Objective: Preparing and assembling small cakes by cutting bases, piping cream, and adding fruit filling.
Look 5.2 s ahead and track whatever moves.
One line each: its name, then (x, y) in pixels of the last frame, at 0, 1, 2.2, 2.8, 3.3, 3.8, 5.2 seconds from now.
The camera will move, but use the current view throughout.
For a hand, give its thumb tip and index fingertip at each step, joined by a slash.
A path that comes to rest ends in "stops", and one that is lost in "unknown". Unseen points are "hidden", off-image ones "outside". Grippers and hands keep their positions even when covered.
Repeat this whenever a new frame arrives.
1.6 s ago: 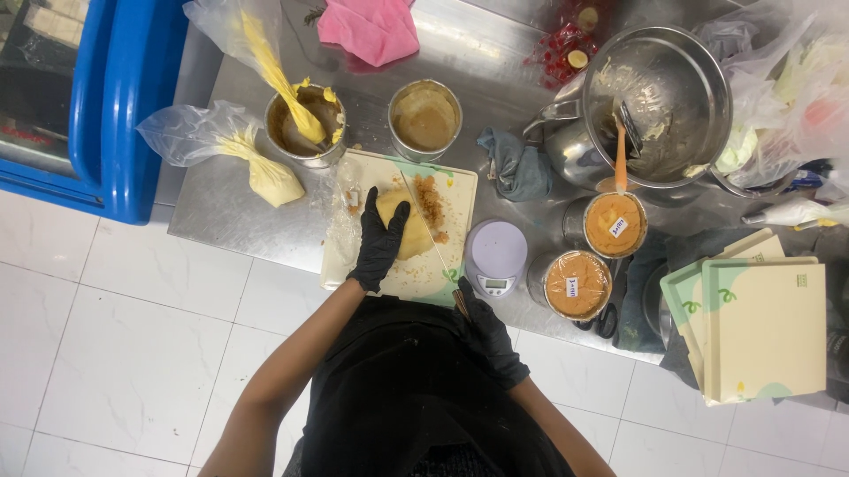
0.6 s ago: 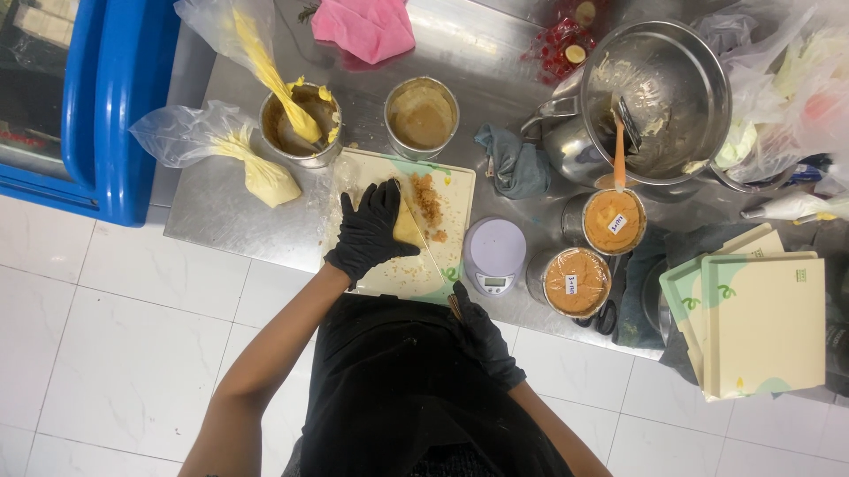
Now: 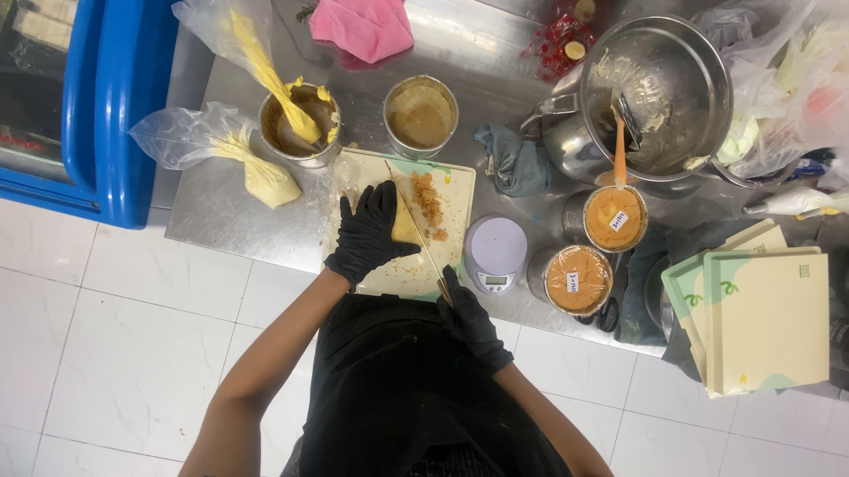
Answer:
long serrated knife with wooden handle: (421, 235) (420, 233) (420, 237) (419, 238) (424, 243) (429, 250) (424, 238)
thin browned cake crust slice: hidden hidden hidden hidden (409, 206) (416, 208) (431, 203)
right hand: (444, 313)/(450, 282) (441, 300)/(446, 268) (437, 301)/(443, 270) (440, 296)/(445, 264) (442, 303)/(447, 272) stops

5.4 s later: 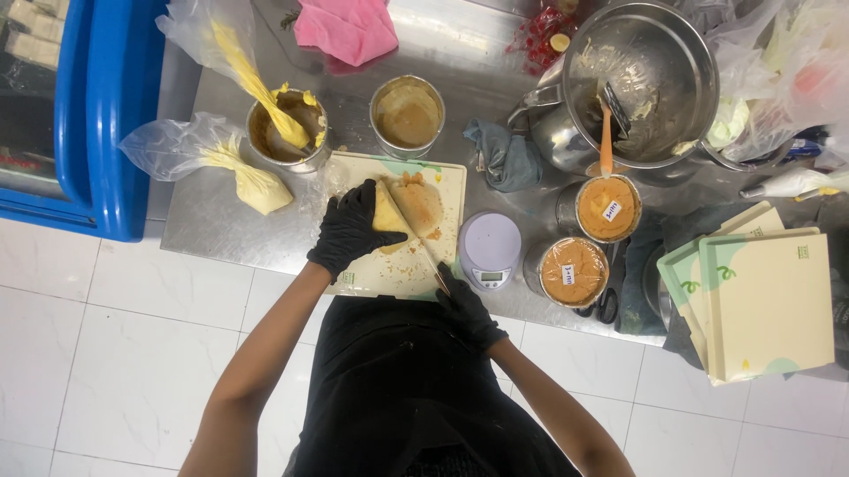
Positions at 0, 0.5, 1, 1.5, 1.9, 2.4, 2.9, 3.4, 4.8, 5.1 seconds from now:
long serrated knife with wooden handle: (415, 237) (426, 248) (430, 243) (429, 238) (403, 241) (409, 249) (402, 248) (402, 249) (395, 238) (392, 234)
left hand: (405, 242)/(372, 181) (401, 242)/(365, 180) (394, 254)/(360, 188) (402, 253)/(365, 178) (382, 238)/(352, 190) (376, 218)/(343, 187) (380, 222)/(350, 191) stops
right hand: (440, 292)/(443, 262) (454, 310)/(455, 278) (456, 304)/(454, 277) (452, 303)/(451, 277) (443, 311)/(442, 277) (447, 321)/(441, 284) (431, 315)/(432, 281) (433, 311)/(434, 279) (422, 296)/(424, 265) (420, 297)/(419, 269)

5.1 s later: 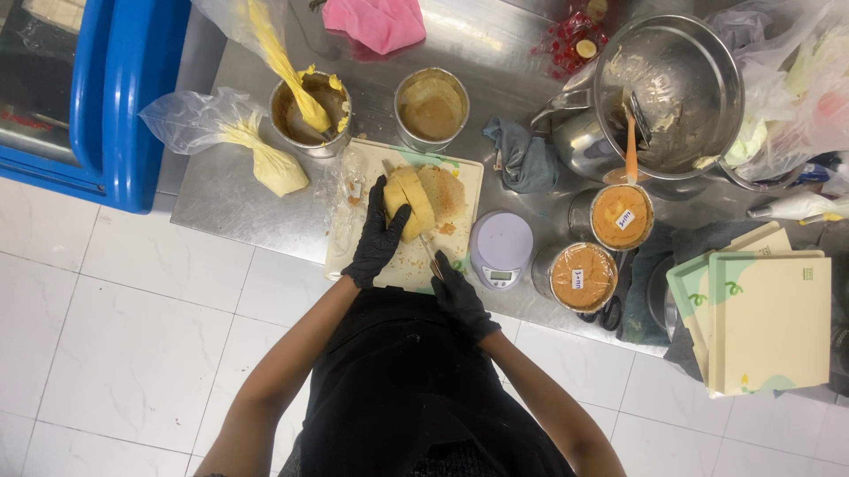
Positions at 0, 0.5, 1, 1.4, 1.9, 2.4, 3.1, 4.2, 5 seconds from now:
long serrated knife with wooden handle: (414, 223) (415, 226) (457, 280) (494, 281) (493, 257) (484, 259) (482, 245) (418, 217) (418, 217)
round yellow sponge cake piece: (399, 211) (398, 209) (395, 209) (392, 216) (449, 188) (455, 201) (416, 226) (363, 213) (363, 213)
round yellow sponge cake layer: (418, 199) (418, 199) (418, 199) (418, 199) (418, 199) (484, 222) (437, 221) (377, 217) (377, 217)
left hand: (407, 209)/(384, 179) (405, 207)/(381, 177) (398, 210)/(374, 179) (390, 213)/(373, 188) (437, 193)/(427, 158) (444, 181)/(430, 165) (406, 222)/(398, 209) (470, 311)/(498, 284) (641, 316)/(626, 313)
right hand: (435, 288)/(438, 261) (435, 282)/(440, 254) (484, 349)/(485, 316) (496, 340)/(506, 315) (492, 321)/(503, 296) (486, 317)/(494, 289) (468, 305)/(485, 277) (414, 327)/(413, 311) (712, 412)/(700, 389)

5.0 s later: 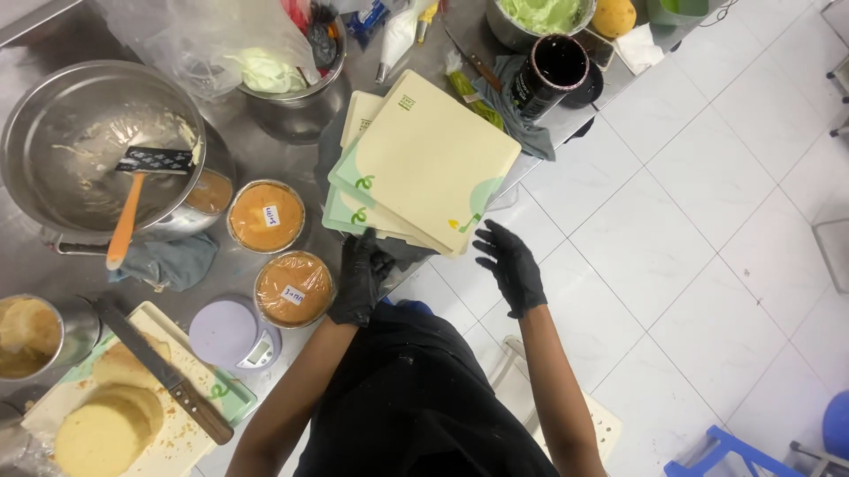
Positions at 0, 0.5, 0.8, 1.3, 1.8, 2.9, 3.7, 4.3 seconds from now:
cream and green square cake boards: (427, 162) (519, 109) (409, 188) (259, 344) (287, 272) (268, 255) stops
cream and green square cake board: (361, 117) (361, 117) (361, 117) (361, 117) (361, 117) (410, 122) (444, 98) (444, 98)
round metal cake turntable: (405, 186) (405, 186) (405, 186) (405, 186) (405, 186) (424, 108) (440, 110) (440, 110)
left hand: (376, 236)/(379, 240) (356, 225)/(318, 207) (336, 265)/(345, 254) (188, 362)/(181, 349) (229, 285)/(208, 300) (377, 185)/(331, 159) (541, 109)/(527, 71) (511, 132)/(501, 98)
right hand: (495, 237)/(480, 226) (575, 160)/(558, 146) (491, 241)/(490, 203) (444, 279)/(421, 275) (440, 272)/(427, 275) (484, 144)/(477, 135) (525, 105)/(515, 111) (522, 102)/(520, 73)

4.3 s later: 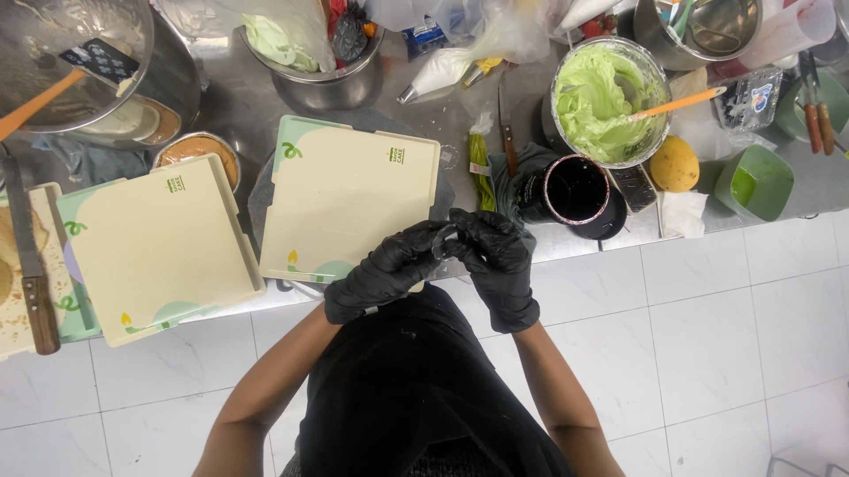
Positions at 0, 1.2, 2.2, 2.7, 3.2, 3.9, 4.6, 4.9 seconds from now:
cream and green square cake board: (350, 205) (350, 205) (350, 205) (366, 196) (376, 177) (381, 175) (372, 178) (375, 184)
round metal cake turntable: (352, 209) (352, 209) (352, 209) (367, 200) (376, 183) (379, 182) (371, 185) (375, 189)
orange-handled spatula with green cream: (657, 110) (657, 110) (657, 110) (657, 110) (672, 113) (625, 125) (447, 213) (435, 170)
small piece of clear tape: (448, 238) (446, 247) (366, 204) (379, 200) (371, 186) (371, 181) hidden hidden
left hand: (433, 261)/(439, 223) (426, 250)/(437, 243) (367, 206)/(354, 207) (378, 207)/(367, 205) (370, 196)/(357, 197) (363, 199)/(351, 195) (305, 197)/(283, 180) (305, 189)/(287, 171)
right hand: (453, 241)/(458, 215) (464, 253)/(462, 242) (483, 226)/(496, 223) (527, 229)/(516, 220) (718, 111)/(726, 69) (675, 159)/(657, 158) (514, 227)/(485, 206) (502, 194)/(475, 168)

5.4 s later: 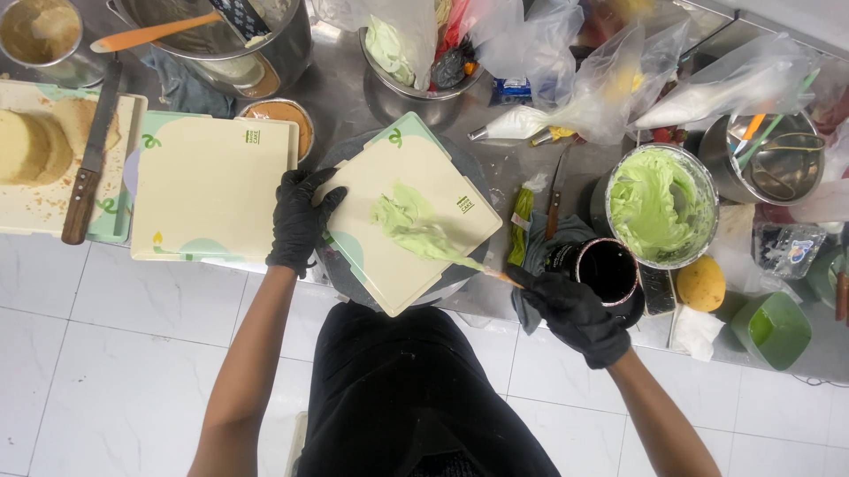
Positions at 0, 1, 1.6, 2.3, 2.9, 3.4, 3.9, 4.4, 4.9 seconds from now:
round yellow sponge cake piece: (13, 146) (13, 146) (13, 146) (13, 146) outside (106, 136) (360, 199) (396, 203) (384, 183)
orange-handled spatula with green cream: (471, 264) (494, 196) (451, 179) (685, 221) (638, 213) (639, 228) stops
left hand: (344, 195)/(332, 173) (343, 191)/(331, 170) (360, 161)/(351, 142) (281, 148)/(268, 128) (14, 135)/(12, 145) (199, 200)/(152, 163) (389, 228)/(382, 189) (427, 257)/(423, 199) (430, 250)/(436, 197)
right hand: (534, 295)/(521, 276) (544, 218)/(535, 212) (506, 173)/(493, 169) (671, 260)/(674, 241) (603, 249)/(610, 231) (518, 239)/(519, 221) (434, 227)/(446, 200) (440, 223)/(446, 200) (458, 223)/(466, 209)

